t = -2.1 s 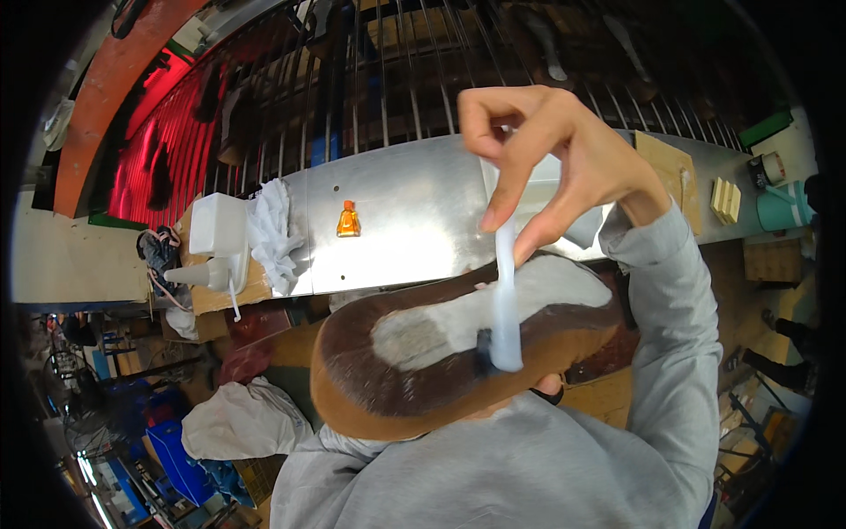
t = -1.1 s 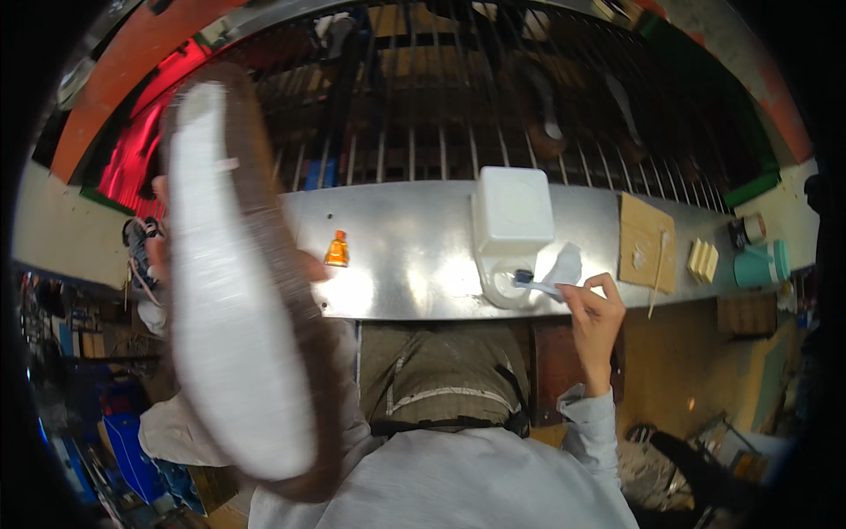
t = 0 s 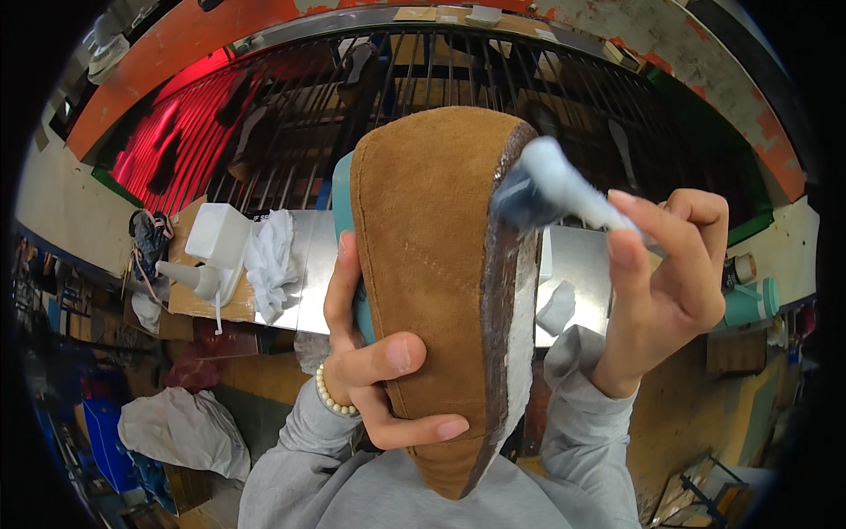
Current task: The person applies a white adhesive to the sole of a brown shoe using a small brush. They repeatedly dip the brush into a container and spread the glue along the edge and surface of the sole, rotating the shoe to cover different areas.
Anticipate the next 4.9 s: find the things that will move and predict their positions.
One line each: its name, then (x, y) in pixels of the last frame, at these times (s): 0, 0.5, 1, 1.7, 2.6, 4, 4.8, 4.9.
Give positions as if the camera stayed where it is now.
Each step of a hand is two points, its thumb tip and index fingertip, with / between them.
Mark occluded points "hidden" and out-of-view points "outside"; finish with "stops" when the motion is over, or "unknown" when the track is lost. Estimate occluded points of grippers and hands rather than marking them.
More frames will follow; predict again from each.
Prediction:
small pale-blue brush with dark bristles: (575, 196) (574, 323) (559, 364) (550, 396) (534, 309) (540, 324) (503, 327) (511, 366)
brown suede shoe with white underside: (443, 284) (457, 288) (424, 285) (416, 291) (405, 286) (359, 306) (395, 306) (393, 308)
left hand: (466, 349)/(466, 425) (466, 355)/(464, 407) (454, 340)/(439, 351) (437, 303)/(411, 284) (421, 274)/(394, 268) (291, 253)/(263, 211) (407, 275)/(350, 238) (405, 274)/(353, 237)
right hand: (588, 235)/(624, 196) (578, 321)/(604, 236) (546, 361)/(572, 293) (536, 392)/(561, 334) (532, 329)/(566, 275) (547, 327)/(556, 321) (501, 342)/(527, 279) (502, 365)/(525, 298)

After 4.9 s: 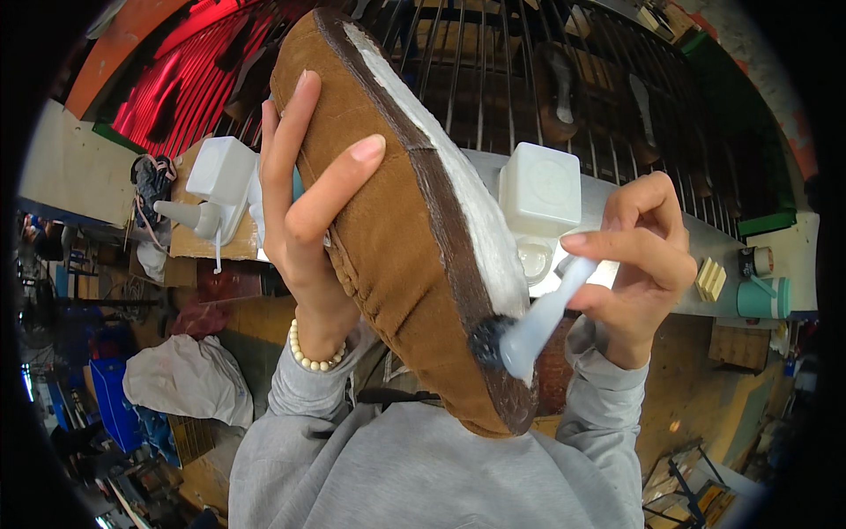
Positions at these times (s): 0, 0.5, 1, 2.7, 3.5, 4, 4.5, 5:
small pale-blue brush with dark bristles: (545, 313) (570, 333) (569, 332) (486, 288) (635, 238) (627, 238) (624, 237) (620, 234)
brown suede shoe with white underside: (410, 231) (427, 257) (424, 253) (435, 325) (406, 100) (423, 54) (418, 48) (418, 48)
brown suede shoe with gray-white underside: (558, 90) (558, 90) (558, 90) (558, 90) (558, 90) (558, 90) (558, 90) (511, 84)
left hand: (426, 194)/(366, 139) (413, 197)/(370, 136) (419, 203)/(371, 138) (419, 363)/(478, 279) (406, 102)/(439, 97) (398, 69)/(409, 69) (569, 109)/(535, 64) (509, 57)/(505, 60)
right hand: (533, 312)/(567, 233) (544, 329)/(573, 252) (544, 341)/(574, 255) (505, 284)/(505, 247) (624, 249)/(623, 248) (622, 249)/(621, 249) (619, 248)/(616, 251) (616, 248)/(613, 250)

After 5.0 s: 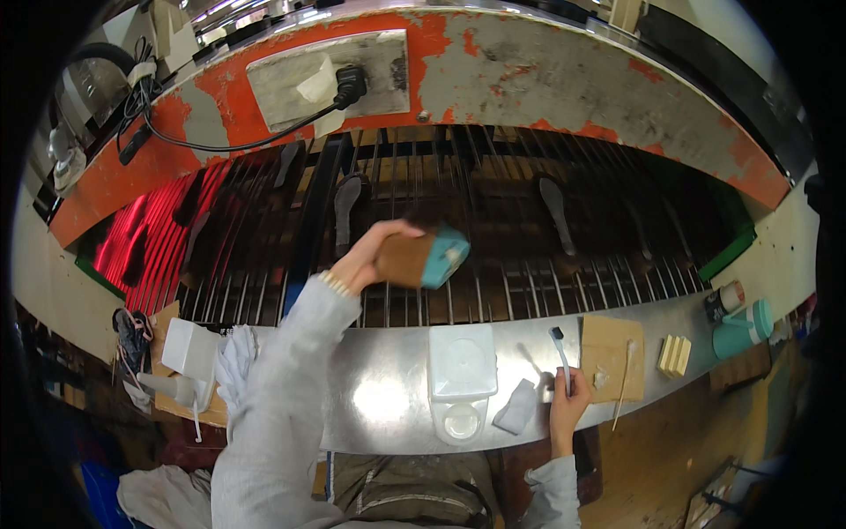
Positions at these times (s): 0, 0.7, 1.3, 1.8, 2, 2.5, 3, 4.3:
small pale-blue brush with dark bristles: (563, 358) (546, 383) (491, 419) (515, 423) (410, 425) (422, 400) (493, 426) (407, 484)
brown suede shoe with gray-white underside: (420, 258) (243, 422) (242, 465) (314, 437) (368, 437) (379, 450) (297, 459) (313, 434)
left hand: (415, 230)/(419, 222) (180, 413)/(245, 347) (158, 474)/(185, 366) (240, 443)/(299, 398) (264, 448)/(325, 405) (292, 459)/(351, 417) (242, 422)/(302, 386) outside/(318, 435)
right hand: (561, 373)/(559, 375) (548, 392)/(544, 384) (501, 429)/(508, 419) (511, 428)/(516, 417) (452, 438)/(465, 414) (448, 429)/(461, 401) (506, 433)/(510, 420) (408, 493)/(428, 452)

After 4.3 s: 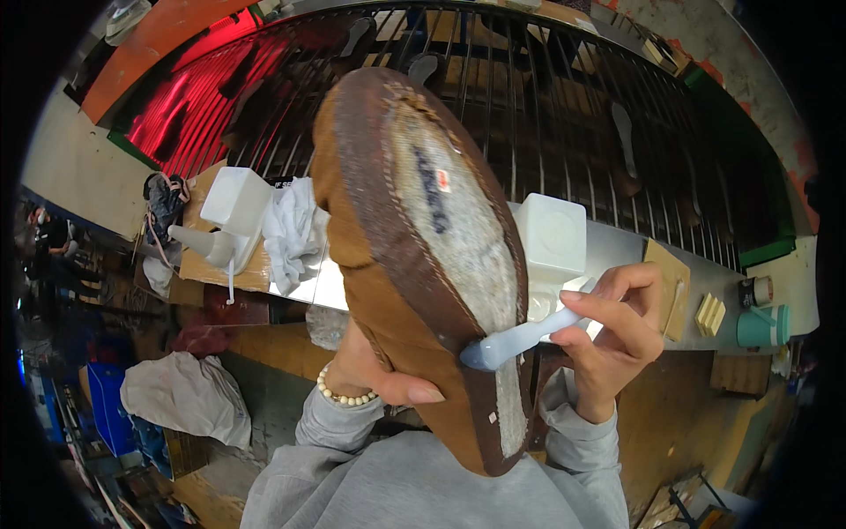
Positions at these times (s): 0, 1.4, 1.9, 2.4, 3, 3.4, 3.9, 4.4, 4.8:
small pale-blue brush with dark bristles: (531, 333) (609, 329) (609, 361) (601, 381) (576, 409) (554, 350) (551, 319) (575, 390) (552, 333)
brown suede shoe with gray-white underside: (423, 264) (504, 306) (508, 302) (489, 299) (447, 295) (415, 282) (404, 277) (409, 285) (423, 291)
left hand: (422, 409)/(420, 272) (470, 454)/(504, 328) (472, 462)/(511, 306) (465, 453)/(490, 300) (440, 424)/(439, 281) (354, 338)/(374, 232) (332, 339)/(369, 224) (313, 289)/(361, 212) (294, 259)/(379, 204)
right hand: (526, 348)/(568, 290) (591, 324)/(640, 252) (605, 367)/(646, 282) (594, 384)/(639, 305) (570, 419)/(602, 352) (560, 346)/(579, 302) (559, 332)/(588, 279) (558, 391)/(588, 332) (559, 350)/(585, 287)

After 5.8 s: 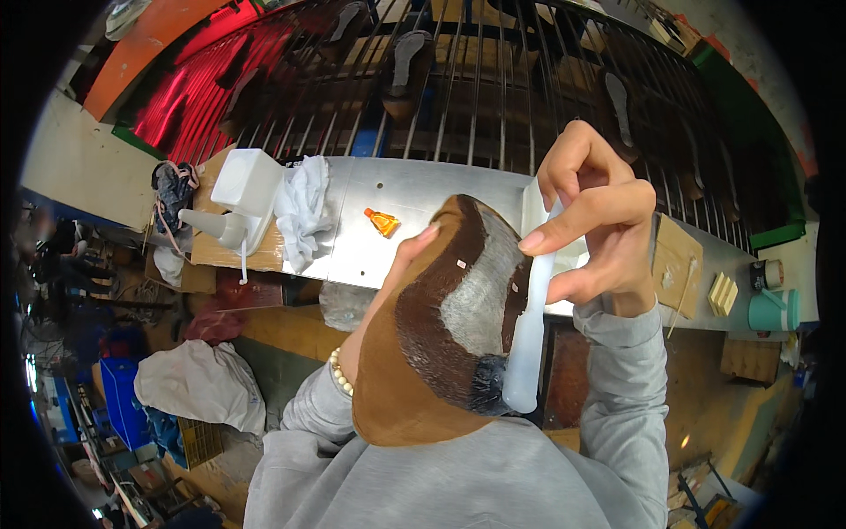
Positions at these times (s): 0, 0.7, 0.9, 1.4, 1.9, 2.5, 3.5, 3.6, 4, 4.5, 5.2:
small pale-blue brush with dark bristles: (534, 311) (523, 305) (509, 308) (602, 236) (575, 286) (586, 316) (658, 186) (652, 250) (627, 320) (617, 342) (607, 344)
brown suede shoe with gray-white underside: (439, 324) (444, 341) (451, 349) (409, 324) (255, 137) (418, 196) (507, 237) (509, 236) (499, 223) (486, 230) (474, 239)
left hand: (426, 225)/(480, 234) (441, 306)/(492, 266) (416, 357)/(475, 274) (296, 347)/(317, 170) (159, 363)/(203, 112) (397, 270)/(297, 169) (518, 314)/(528, 418) (522, 308)/(534, 423) (508, 284)/(547, 409) (508, 246)/(490, 252) (478, 213)/(401, 167)
right hand: (527, 306)/(530, 244) (524, 299)/(520, 238) (524, 316)/(510, 239) (605, 258)/(615, 230) (585, 297)/(600, 291) (584, 322)/(615, 282) (663, 208)/(687, 160) (649, 247)/(679, 180) (604, 316)/(643, 246) (590, 342)/(630, 279) (585, 346)/(611, 292)

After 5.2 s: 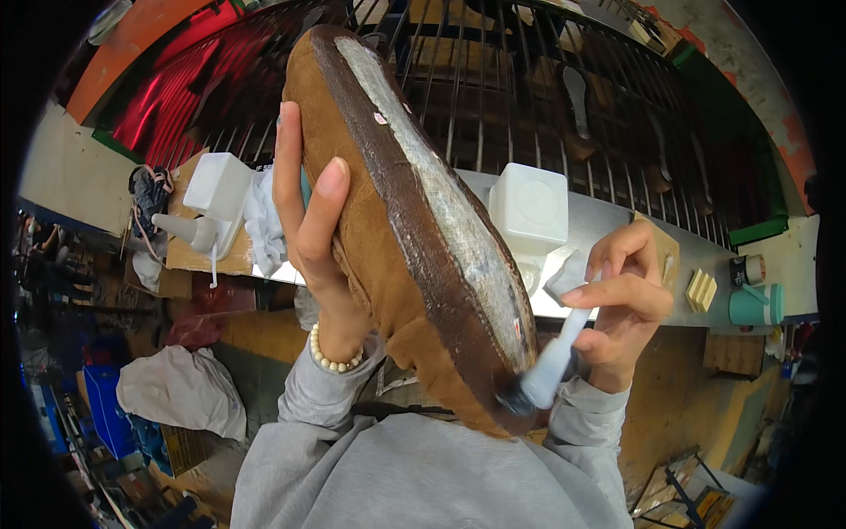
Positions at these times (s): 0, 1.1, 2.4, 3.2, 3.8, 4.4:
small pale-blue brush with dark bristles: (564, 344) (576, 354) (517, 317) (492, 308) (511, 325) (644, 223)
brown suede shoe with gray-white underside: (416, 238) (425, 251) (416, 291) (421, 314) (399, 334) (332, 313)
left hand: (424, 212)/(338, 168) (426, 209)/(350, 146) (437, 296)/(404, 190) (420, 363)/(450, 253) (369, 373)/(413, 262) (233, 329)/(330, 217)
right hand: (542, 346)/(567, 290) (552, 363)/(582, 301) (502, 321)/(519, 243) (489, 306)/(492, 231) (519, 331)/(510, 298) (613, 250)/(616, 251)

